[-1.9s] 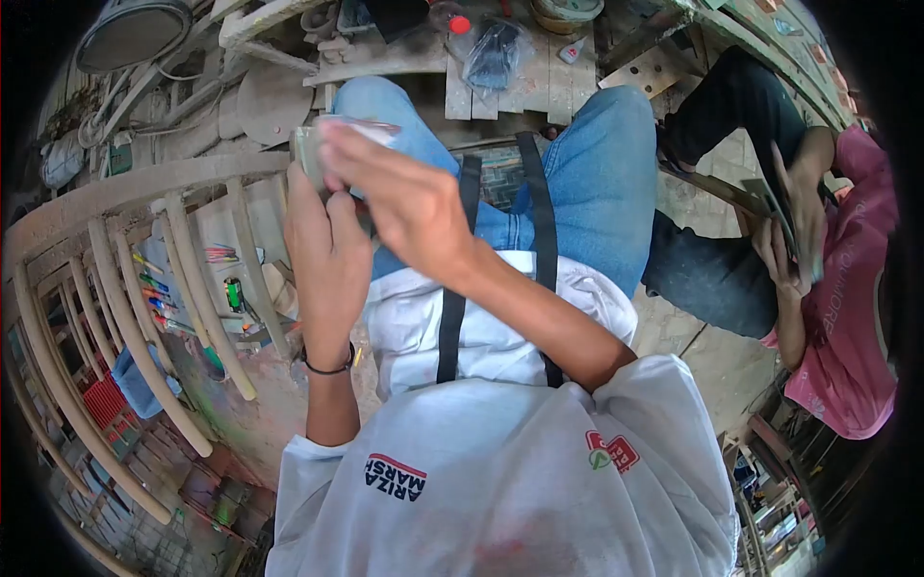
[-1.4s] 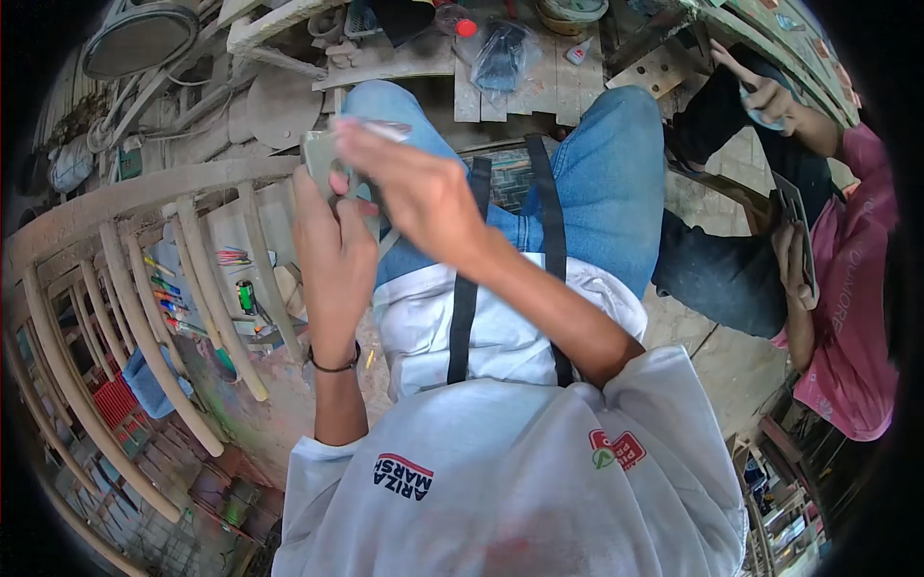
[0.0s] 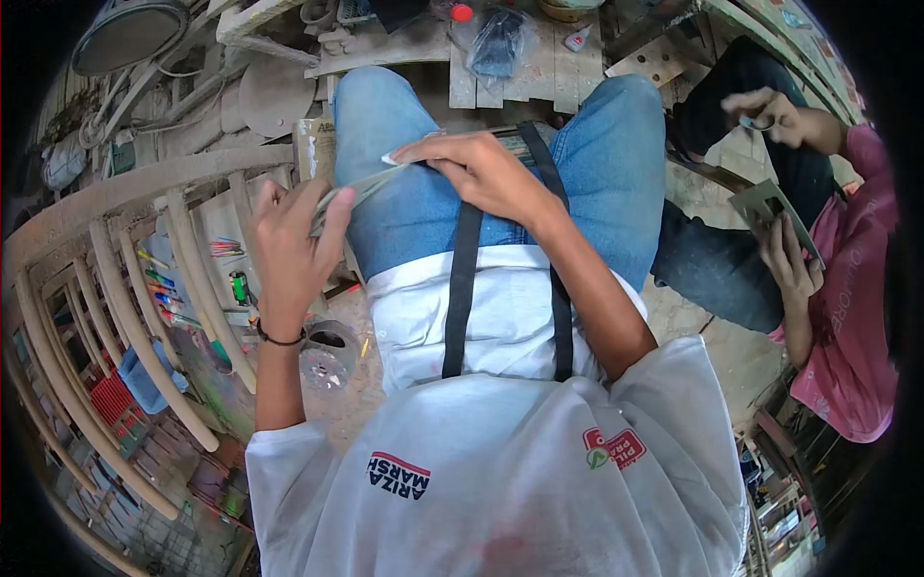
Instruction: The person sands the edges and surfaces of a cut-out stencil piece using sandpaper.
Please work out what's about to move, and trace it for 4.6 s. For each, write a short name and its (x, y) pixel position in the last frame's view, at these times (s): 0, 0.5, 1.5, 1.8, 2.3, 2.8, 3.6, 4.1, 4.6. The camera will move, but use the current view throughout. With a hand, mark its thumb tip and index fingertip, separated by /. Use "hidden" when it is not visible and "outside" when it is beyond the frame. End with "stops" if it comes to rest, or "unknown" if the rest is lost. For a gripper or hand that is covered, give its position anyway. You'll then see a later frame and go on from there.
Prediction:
pale green stencil board with shape cut-outs: (354, 192) (352, 204) (375, 215) (387, 214) (381, 204) (388, 210) (369, 134) (303, 177) (316, 151)
folded reddish-brown sandpaper: (411, 157) (400, 174) (452, 177) (464, 177) (463, 179) (465, 181) (444, 210) (427, 171) (379, 185)
left hand: (349, 193)/(328, 197) (368, 201)/(328, 196) (332, 182)/(349, 187) (355, 177)/(367, 178) (325, 194)/(372, 167) (347, 187)/(379, 174) (343, 178)/(350, 126) (288, 196)/(311, 178) (293, 149)/(319, 150)
right hand: (436, 163)/(401, 154) (441, 187)/(402, 172) (415, 171)/(433, 156) (428, 162)/(440, 164) (430, 172)/(439, 169) (436, 170)/(444, 171) (429, 161)/(426, 168) (423, 182)/(401, 157) (396, 205)/(354, 185)

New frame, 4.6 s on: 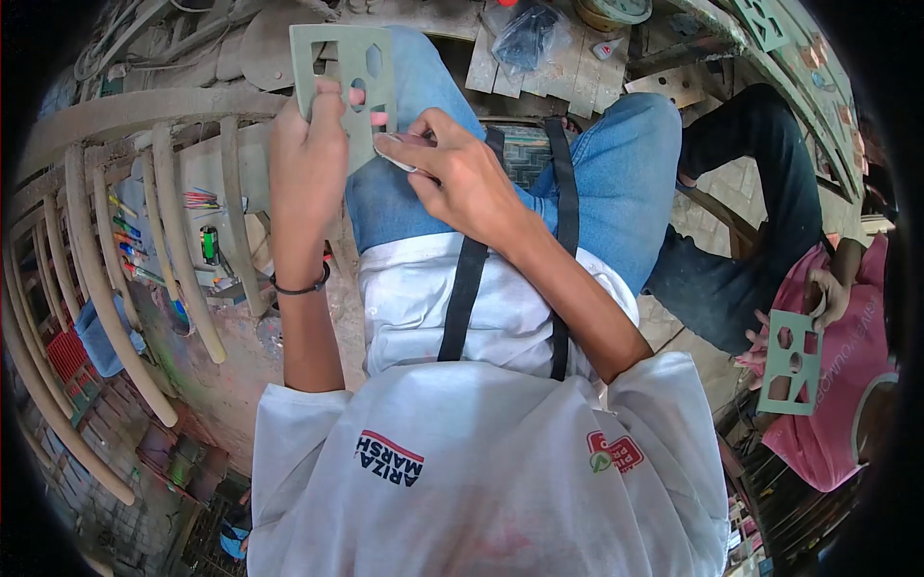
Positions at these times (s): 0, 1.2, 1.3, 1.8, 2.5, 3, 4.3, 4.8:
pale green stencil board with shape cut-outs: (352, 95) (376, 68) (380, 70) (382, 62) (397, 60) stops
folded reddish-brown sandpaper: (406, 149) (417, 106) (412, 122) (424, 101) (425, 121) (420, 102) stops
left hand: (329, 86)/(354, 95) (366, 47)/(379, 40) (371, 45)/(385, 36) (367, 34)/outside (396, 28)/outside (390, 30)/outside (398, 22)/outside (392, 5)/outside
right hand: (418, 174)/(379, 144) (435, 120)/(394, 106) (433, 126)/(392, 115) (446, 108)/(394, 97) (410, 132)/(393, 132) (401, 120)/(388, 117) (439, 127)/(419, 105) (434, 117)/(406, 94)

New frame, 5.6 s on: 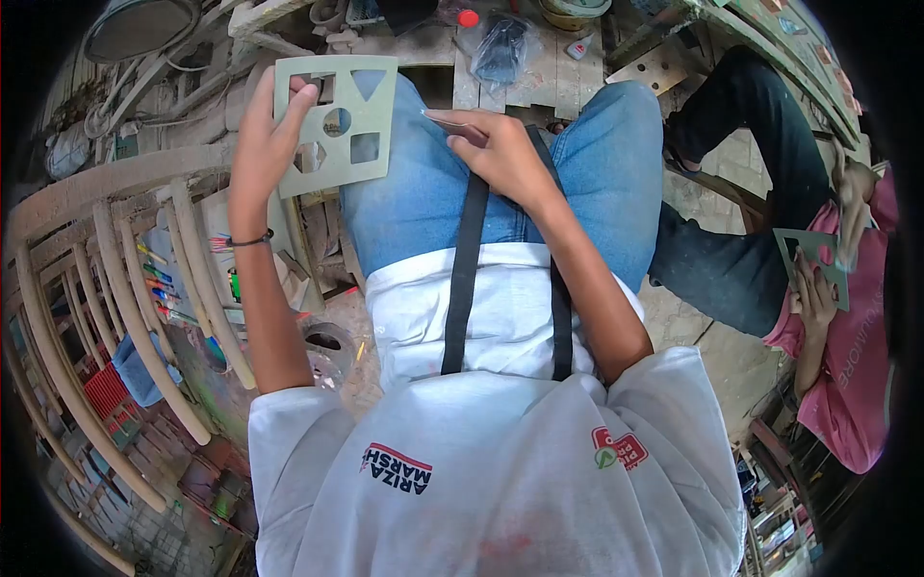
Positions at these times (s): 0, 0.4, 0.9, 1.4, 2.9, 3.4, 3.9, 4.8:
pale green stencil board with shape cut-outs: (336, 123) (345, 120) (358, 113) (356, 116) (349, 124) (366, 107) stops
folded reddish-brown sandpaper: (459, 130) (404, 141) (412, 146) (401, 165) (416, 151) (410, 138) stops
left hand: (311, 82)/(307, 82) (320, 87)/(328, 67) (341, 70)/(347, 44) (336, 76)/(347, 57) (321, 89)/(330, 69) (349, 69)/(363, 54) (355, 66)/(366, 49) (356, 65)/(370, 47)
right hand: (448, 141)/(428, 113) (419, 157)/(378, 138) (430, 155)/(389, 140) (403, 178)/(375, 163) (411, 171)/(384, 144) (420, 155)/(383, 125) stops

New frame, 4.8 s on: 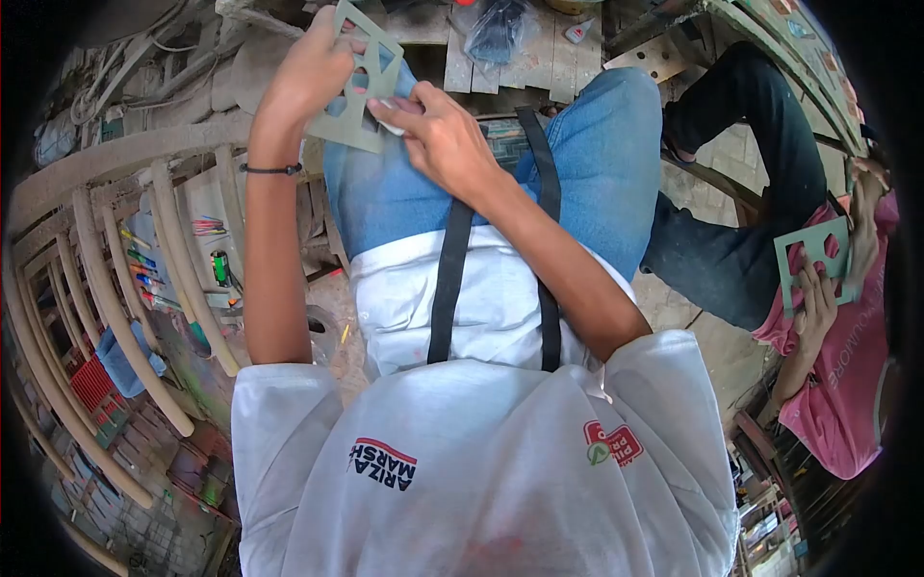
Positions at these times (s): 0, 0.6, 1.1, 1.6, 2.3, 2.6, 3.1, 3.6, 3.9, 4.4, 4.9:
pale green stencil board with shape cut-outs: (358, 81) (359, 79) (339, 91) (337, 93) (340, 93) (341, 96) (343, 97) (342, 108) stops
folded reddish-brown sandpaper: (396, 115) (401, 118) (415, 121) (429, 110) (435, 105) (433, 107) (435, 104) (385, 92) (382, 101) stops
left hand: (345, 40)/(360, 21) (344, 35)/(356, 15) (295, 42)/(336, 55) (279, 47)/(314, 53) (284, 53)/(303, 42) (287, 55)/(316, 68) (298, 53)/(345, 74) (287, 69)/(326, 62) (306, 78)/(343, 55) (308, 88)/(342, 57) (302, 87)/(336, 55)
right hand: (413, 130)/(375, 106) (417, 134)/(378, 112) (412, 130)/(386, 98) (419, 120)/(405, 93) (424, 116)/(411, 87) (423, 118)/(410, 89) (426, 118)/(412, 91) (372, 107)/(355, 76) (369, 109)/(347, 81) (371, 114)/(346, 88) (372, 107)/(344, 80)

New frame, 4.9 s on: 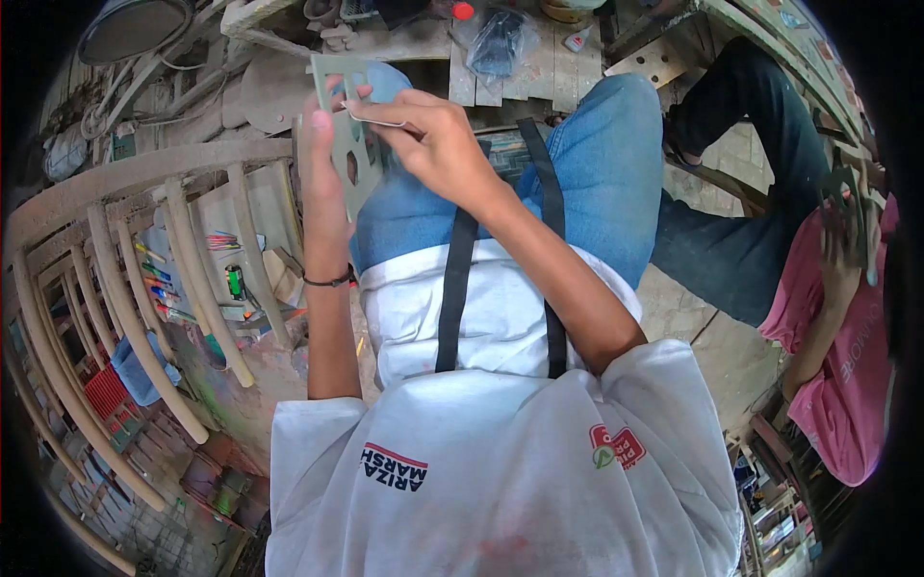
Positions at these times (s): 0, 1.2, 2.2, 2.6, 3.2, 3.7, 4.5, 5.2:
pale green stencil board with shape cut-outs: (351, 133) (394, 239) (374, 246) (411, 227) (402, 198) (368, 168) (349, 175) (337, 139)
folded reddish-brown sandpaper: (385, 121) (437, 193) (440, 177) (457, 166) (455, 154) (477, 142) (416, 190) (397, 174)
left hand: (307, 110)/(339, 77) (347, 167)/(411, 160) (367, 161)/(432, 183) (388, 181)/(407, 126) (402, 154)/(400, 106) (406, 178)/(388, 107) (289, 179)/(311, 165) (304, 91)/(317, 74)
right hand: (375, 126)/(347, 101) (462, 206)/(412, 197) (468, 184)/(406, 181) (435, 177)/(411, 180) (436, 165)/(421, 172) (459, 155)/(442, 125) (435, 198)/(395, 175) (410, 189)/(376, 173)

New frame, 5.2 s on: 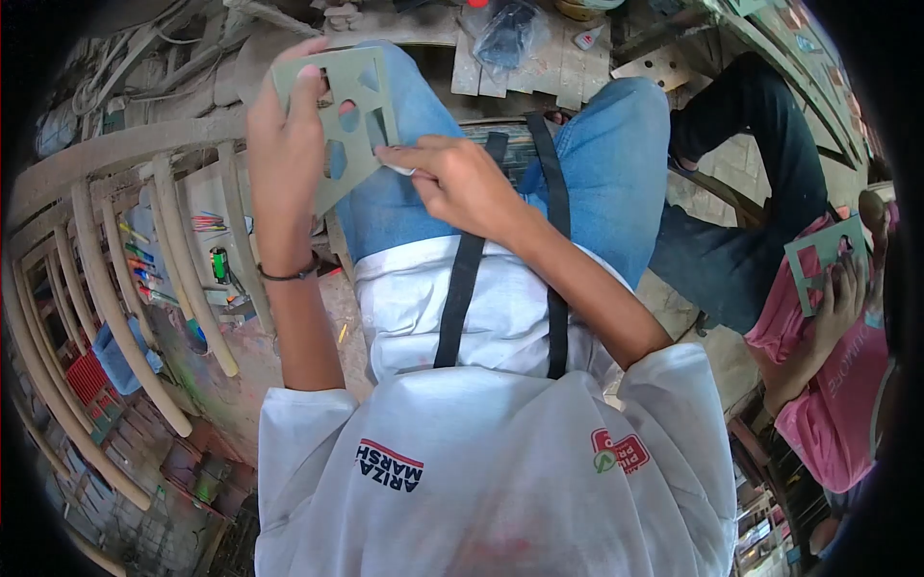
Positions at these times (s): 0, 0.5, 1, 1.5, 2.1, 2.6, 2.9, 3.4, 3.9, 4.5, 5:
pale green stencil board with shape cut-outs: (344, 118) (377, 83) (391, 81) (422, 81) (413, 82) (365, 106) (354, 112) (349, 120) (355, 115) (326, 129) (411, 146)
folded reddish-brown sandpaper: (403, 160) (432, 117) (432, 112) (449, 110) (444, 117) (425, 119) (404, 140) (399, 140) (405, 132) (474, 156) (515, 155)
left hand: (314, 64)/(328, 47) (378, 24)/(407, 19) (415, 24)/(434, 26) (473, 35)/(481, 49) (455, 34)/(467, 45) (351, 40)/(381, 34) (324, 57)/(353, 42) (319, 74)/(344, 51) (320, 70)/(347, 48) (276, 97)/(291, 85) (339, 102)/(351, 126)
right hand: (415, 176)/(381, 157) (445, 136)/(400, 115) (451, 125)/(404, 112) (461, 120)/(423, 107) (465, 130)/(417, 111) (407, 126)/(387, 114) (384, 144)/(368, 129) (384, 150)/(366, 139) (396, 139)/(373, 123) (455, 157)/(435, 138) (511, 110)/(476, 89)

